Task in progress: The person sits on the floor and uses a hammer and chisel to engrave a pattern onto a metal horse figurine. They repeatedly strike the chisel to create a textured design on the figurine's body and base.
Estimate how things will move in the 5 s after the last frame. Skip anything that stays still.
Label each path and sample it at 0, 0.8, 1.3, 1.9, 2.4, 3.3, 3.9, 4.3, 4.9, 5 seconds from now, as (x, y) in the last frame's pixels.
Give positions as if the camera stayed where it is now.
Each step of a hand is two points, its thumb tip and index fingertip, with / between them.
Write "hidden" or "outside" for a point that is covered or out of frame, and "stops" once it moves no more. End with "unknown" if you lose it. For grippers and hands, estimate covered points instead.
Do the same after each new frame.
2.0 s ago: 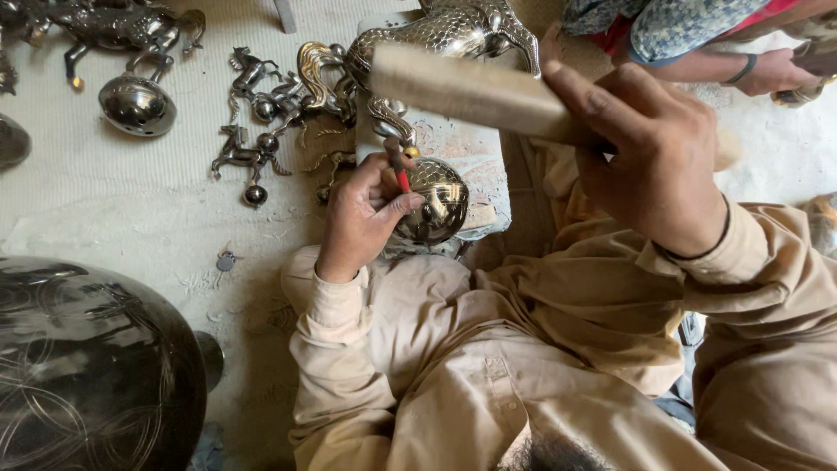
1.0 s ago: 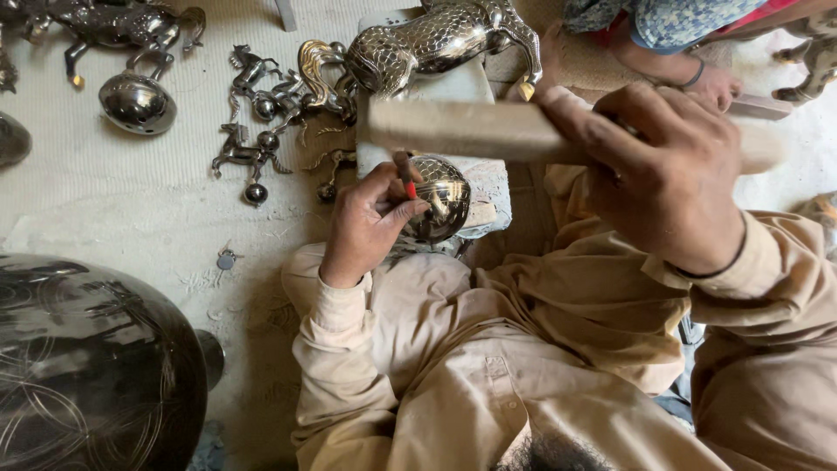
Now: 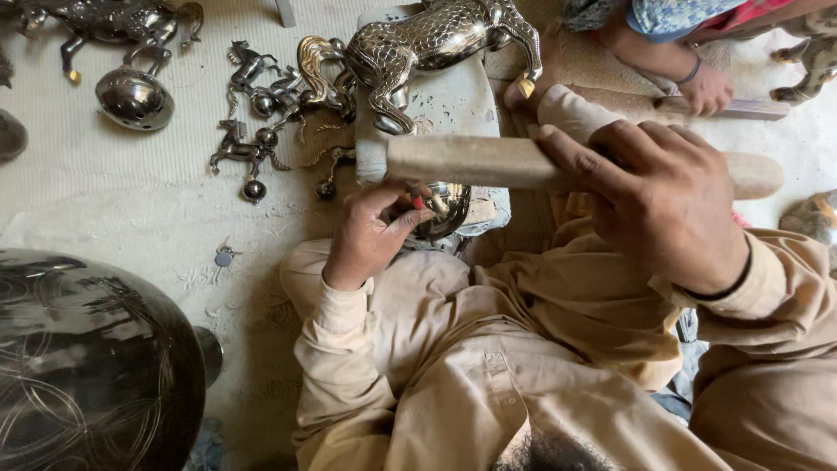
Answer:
wooden mallet stick: (575, 166) (557, 52) (541, 53) (564, 77) (549, 88) (586, 108) (614, 164) (605, 213) (628, 138) (578, 130)
chisel with red band: (417, 200) (380, 156) (384, 161) (389, 166) (391, 167) (399, 174) (365, 177) (413, 169) (427, 189) (430, 188)
left hand: (428, 212)/(417, 190) (409, 168)/(383, 143) (413, 171)/(390, 148) (418, 175)/(395, 154) (418, 177)/(398, 156) (423, 183)/(403, 170) (393, 179)/(375, 164) (439, 174)/(413, 151) (458, 194)/(428, 173) (459, 194)/(430, 175)
right hand: (588, 177)/(558, 125) (502, 77)/(451, 31) (491, 71)/(457, 24) (519, 102)/(467, 47) (523, 103)/(472, 46) (554, 100)/(499, 60) (627, 163)/(589, 127) (606, 249)/(626, 198) (632, 126)/(589, 95) (590, 126)/(550, 94)

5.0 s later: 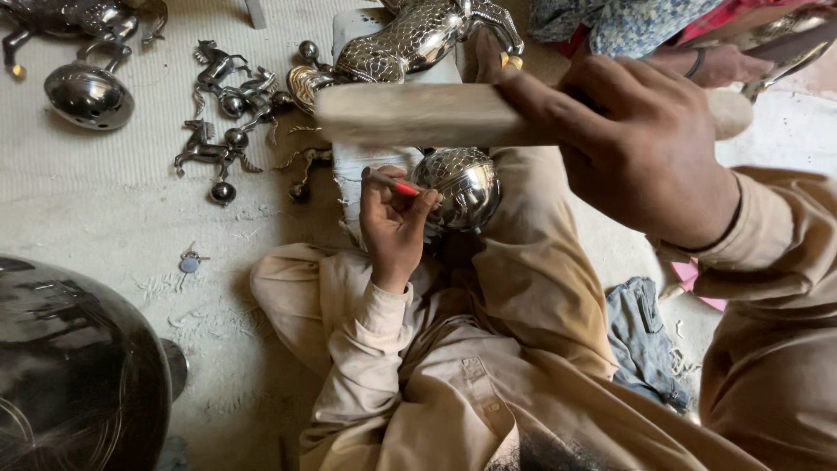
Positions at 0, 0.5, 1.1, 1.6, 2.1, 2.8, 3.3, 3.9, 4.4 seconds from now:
wooden mallet stick: (536, 115) (572, 110) (536, 96) (511, 106) (525, 110) (519, 115) (521, 119) (536, 146) (593, 183)
chisel with red band: (404, 187) (427, 179) (416, 184) (404, 188) (411, 186) (401, 194) (402, 195) (410, 202) hidden
left hand: (432, 192)/(404, 175) (448, 196)/(433, 182) (442, 187)/(419, 179) (432, 190)/(410, 180) (436, 189)/(413, 184) (426, 197)/(405, 191) (429, 196)/(407, 190) (437, 205)/(418, 201) (447, 217)/(437, 204)
right hand: (546, 113)/(509, 82) (559, 108)/(499, 87) (484, 115)/(437, 74) (451, 134)/(395, 85) (492, 130)/(451, 87) (463, 141)/(408, 105) (448, 145)/(420, 101) (472, 175)/(439, 124) (525, 212)/(486, 168)

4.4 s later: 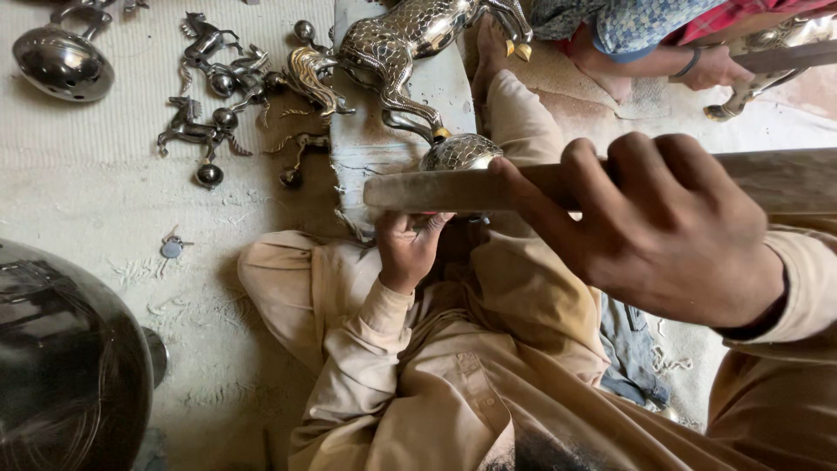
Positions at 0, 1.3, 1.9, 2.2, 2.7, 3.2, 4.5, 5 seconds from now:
wooden mallet stick: (615, 186) (598, 145) (620, 148) (596, 149) (562, 169) (581, 178) (530, 107) (538, 114)
chisel with red band: hidden (417, 191) (419, 196) (415, 195) hidden hidden (385, 193) (389, 190)
left hand: (445, 213)/(435, 200) (438, 200)/(423, 195) (439, 202)/(423, 196) (438, 200)/(423, 195) (444, 203)/(436, 188) (443, 208)/(433, 190) (426, 193)/(390, 173) (425, 193)/(390, 166)
right hand: (541, 211)/(507, 165) (556, 153)/(503, 113) (539, 161)/(499, 114) (547, 164)/(497, 120) (541, 177)/(501, 133) (537, 192)/(496, 140) (396, 164)/(431, 120) (409, 149)/(416, 99)

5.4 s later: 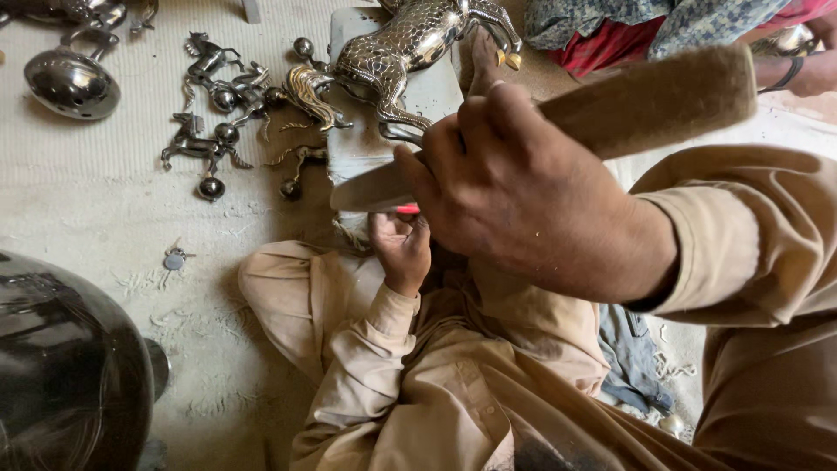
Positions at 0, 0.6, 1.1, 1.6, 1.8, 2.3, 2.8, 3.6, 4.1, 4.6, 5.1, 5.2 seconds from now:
wooden mallet stick: (543, 133) (571, 172) (587, 198) (622, 195) (641, 176) hidden hidden hidden hidden hidden (578, 237) (587, 248)
chisel with red band: (405, 209) hidden hidden (391, 226) (334, 205) (314, 175) (308, 124) (538, 114) (534, 141) (509, 156) (540, 236) (536, 231)
engraved metal horse figurine on ball base: (399, 59) (399, 59) (399, 59) (399, 59) (399, 59) (399, 59) (407, 71) (498, 205) (506, 233) (481, 190) stops
left hand: (423, 211)/(404, 202) (429, 218)/(413, 194) (431, 227)/(421, 209) (414, 219)/(402, 213) (354, 204)/(349, 197) (312, 174)/(325, 175) (302, 120)/(318, 122) (541, 125)/(545, 136) (538, 144)/(545, 153) (512, 162)/(524, 157) (560, 255)/(546, 236) (555, 248)/(542, 229)
right hand: (433, 185)/(395, 128) (460, 205)/(431, 157) (487, 226)/(439, 185) (615, 190)/(583, 158) (619, 200)/(641, 178) (658, 209)/(663, 198) (484, 11)/(491, 3) (512, 204)/(492, 212) (532, 237)/(519, 224) (586, 261)/(588, 250) (564, 271)/(570, 260) (567, 271)/(575, 260)

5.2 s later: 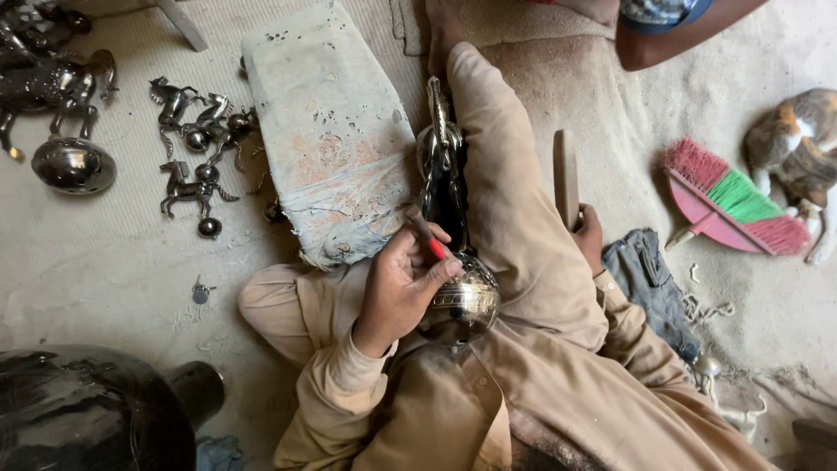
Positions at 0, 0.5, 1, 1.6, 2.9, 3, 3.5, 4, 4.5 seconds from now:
wooden mallet stick: (568, 190) (590, 185) (620, 195) (497, 132) (522, 157) (532, 146) (578, 140) (548, 166) (534, 139)
chisel with red band: (434, 245) (395, 216) (351, 185) (371, 182) (442, 185) (445, 188) (456, 196) (454, 193) (438, 188)
left hand: (455, 261)/(444, 237) (413, 237)/(418, 225) (348, 196)/(362, 195) (375, 188)/(392, 193) (450, 205)/(455, 163) (450, 208)/(456, 166) (461, 215)/(475, 176) (460, 210)/(471, 176) (447, 205)/(446, 175)
right hand: (547, 221)/(557, 205) (556, 221)/(581, 211) (550, 223)/(588, 218) (490, 156)/(513, 143) (537, 197)/(531, 133) (550, 194)/(541, 126) (578, 182)/(579, 124) (572, 198)/(546, 144) (573, 159)/(547, 113)

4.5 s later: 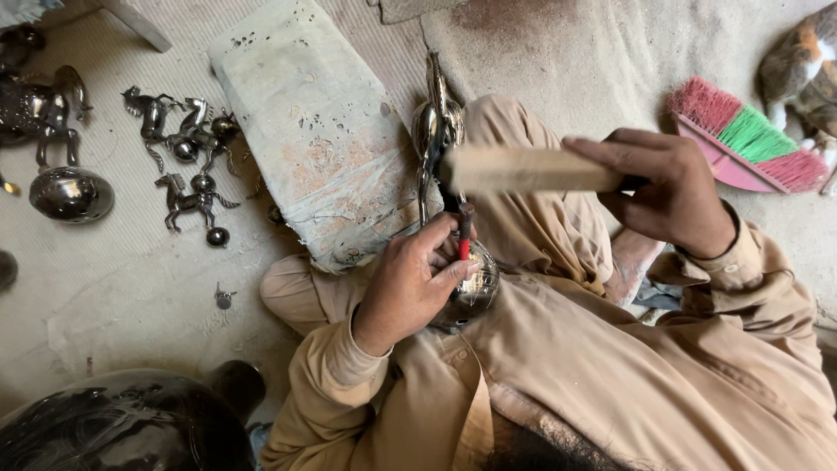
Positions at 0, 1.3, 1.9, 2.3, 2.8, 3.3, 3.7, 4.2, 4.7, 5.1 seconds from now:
wooden mallet stick: (562, 170) (570, 172) (556, 165) (558, 160) (566, 194) (572, 199) (585, 171) (586, 170) (584, 172) (580, 165)
chisel with red band: (464, 246) (455, 238) (452, 242) (448, 252) (455, 275) (456, 265) (455, 243) (460, 253) (457, 259) (457, 261)
left hand: (476, 263)/(471, 231) (468, 259)/(463, 221) (468, 265)/(466, 234) (466, 272)/(455, 250) (469, 287)/(462, 259) (467, 278)/(465, 249) (465, 269)/(470, 228) (467, 276)/(473, 226) (468, 279)/(469, 246) (468, 279)/(465, 246)
right hand: (604, 189)/(578, 147) (615, 192)/(582, 148) (591, 185)/(562, 148) (598, 182)/(571, 142) (608, 201)/(564, 177) (613, 204)/(580, 173) (600, 201)/(593, 143) (612, 202)/(596, 138) (608, 206)/(593, 152) (616, 197)/(596, 132)

